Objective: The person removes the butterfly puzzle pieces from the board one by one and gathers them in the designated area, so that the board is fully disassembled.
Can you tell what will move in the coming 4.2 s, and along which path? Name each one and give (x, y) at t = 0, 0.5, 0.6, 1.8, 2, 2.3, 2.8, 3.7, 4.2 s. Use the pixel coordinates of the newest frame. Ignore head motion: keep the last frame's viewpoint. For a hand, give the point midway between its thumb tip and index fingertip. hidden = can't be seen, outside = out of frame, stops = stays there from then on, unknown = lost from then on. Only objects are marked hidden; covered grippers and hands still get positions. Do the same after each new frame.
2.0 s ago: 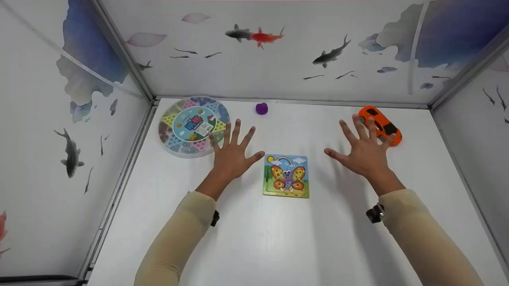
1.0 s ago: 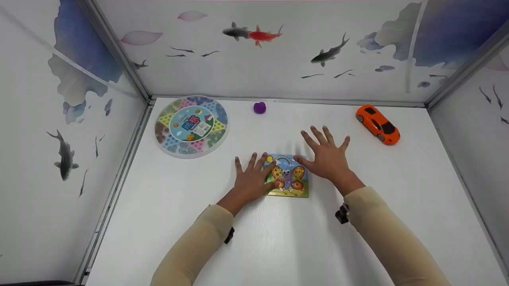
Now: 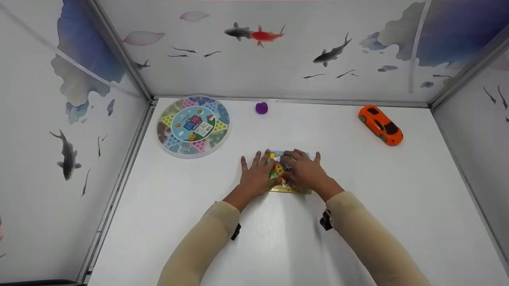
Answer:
puzzle piece with yellow sun: (275, 157) (275, 156) (274, 156) (275, 157) (275, 157) (274, 156) (276, 158) (317, 153) (318, 153)
right hand: (285, 166) (278, 163) (276, 164) (277, 158) (277, 158) (274, 159) (278, 159) (318, 156) (320, 157)

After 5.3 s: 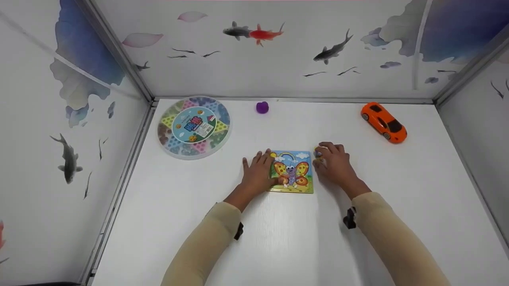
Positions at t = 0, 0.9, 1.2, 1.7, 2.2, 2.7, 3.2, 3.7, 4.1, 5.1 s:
puzzle piece with rainbow: (290, 157) (290, 157) (288, 156) (287, 156) (287, 157) (286, 156) (286, 156) (287, 156) (296, 155) (333, 153)
right hand: (317, 157) (289, 160) (289, 159) (288, 158) (288, 159) (289, 159) (288, 158) (289, 159) (298, 158) (335, 154)

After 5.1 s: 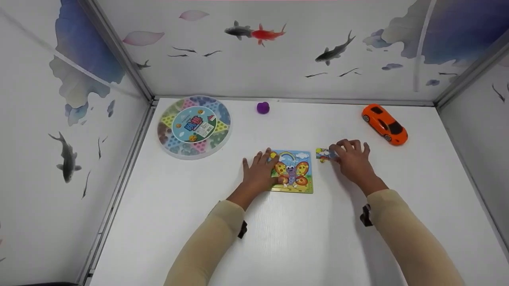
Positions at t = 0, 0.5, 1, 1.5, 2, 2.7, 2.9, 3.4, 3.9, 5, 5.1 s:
right hand: (336, 155) (339, 157) (337, 157) (337, 156) (327, 156) (305, 161) (305, 161) (302, 160) (301, 161) (301, 168) (301, 168)

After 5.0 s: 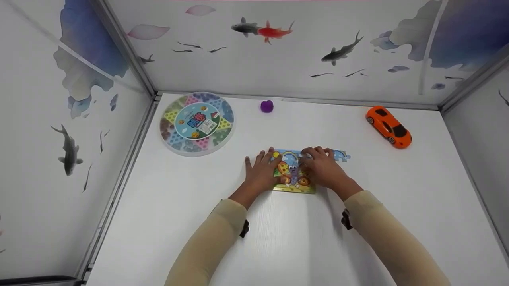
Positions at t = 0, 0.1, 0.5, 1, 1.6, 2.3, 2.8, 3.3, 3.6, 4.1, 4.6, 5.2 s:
puzzle piece with cloud and wing tip: (305, 158) (305, 158) (304, 159) (309, 157) (327, 156) (348, 156) (354, 157) stops
right hand: (304, 168) (304, 168) (304, 167) (309, 165) (325, 164) (346, 161) (354, 163) (354, 164) (354, 164) (356, 164) (355, 164) (348, 160)

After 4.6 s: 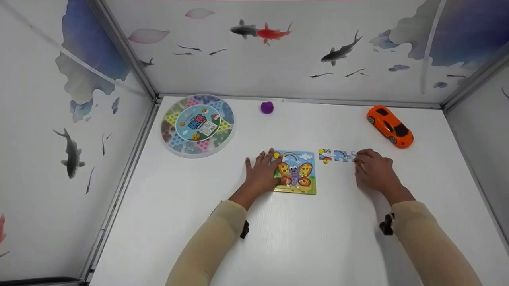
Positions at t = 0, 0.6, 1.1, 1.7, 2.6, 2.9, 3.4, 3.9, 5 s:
right hand: (356, 164) (349, 161) (313, 167) (287, 175) (282, 172) (280, 173) stops

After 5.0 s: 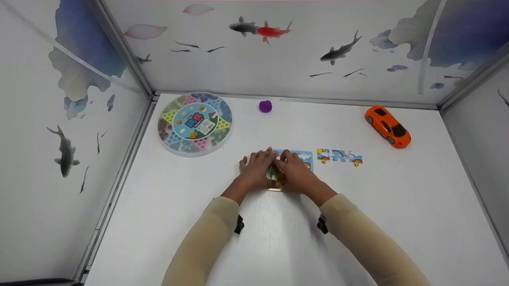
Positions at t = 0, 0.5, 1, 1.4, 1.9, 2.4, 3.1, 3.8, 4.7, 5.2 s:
puzzle piece with green bush and wing: (274, 170) (275, 169) (289, 168) (303, 168) (319, 169) stops
right hand: (276, 173) (278, 175) (292, 174) (306, 173) (322, 173) stops

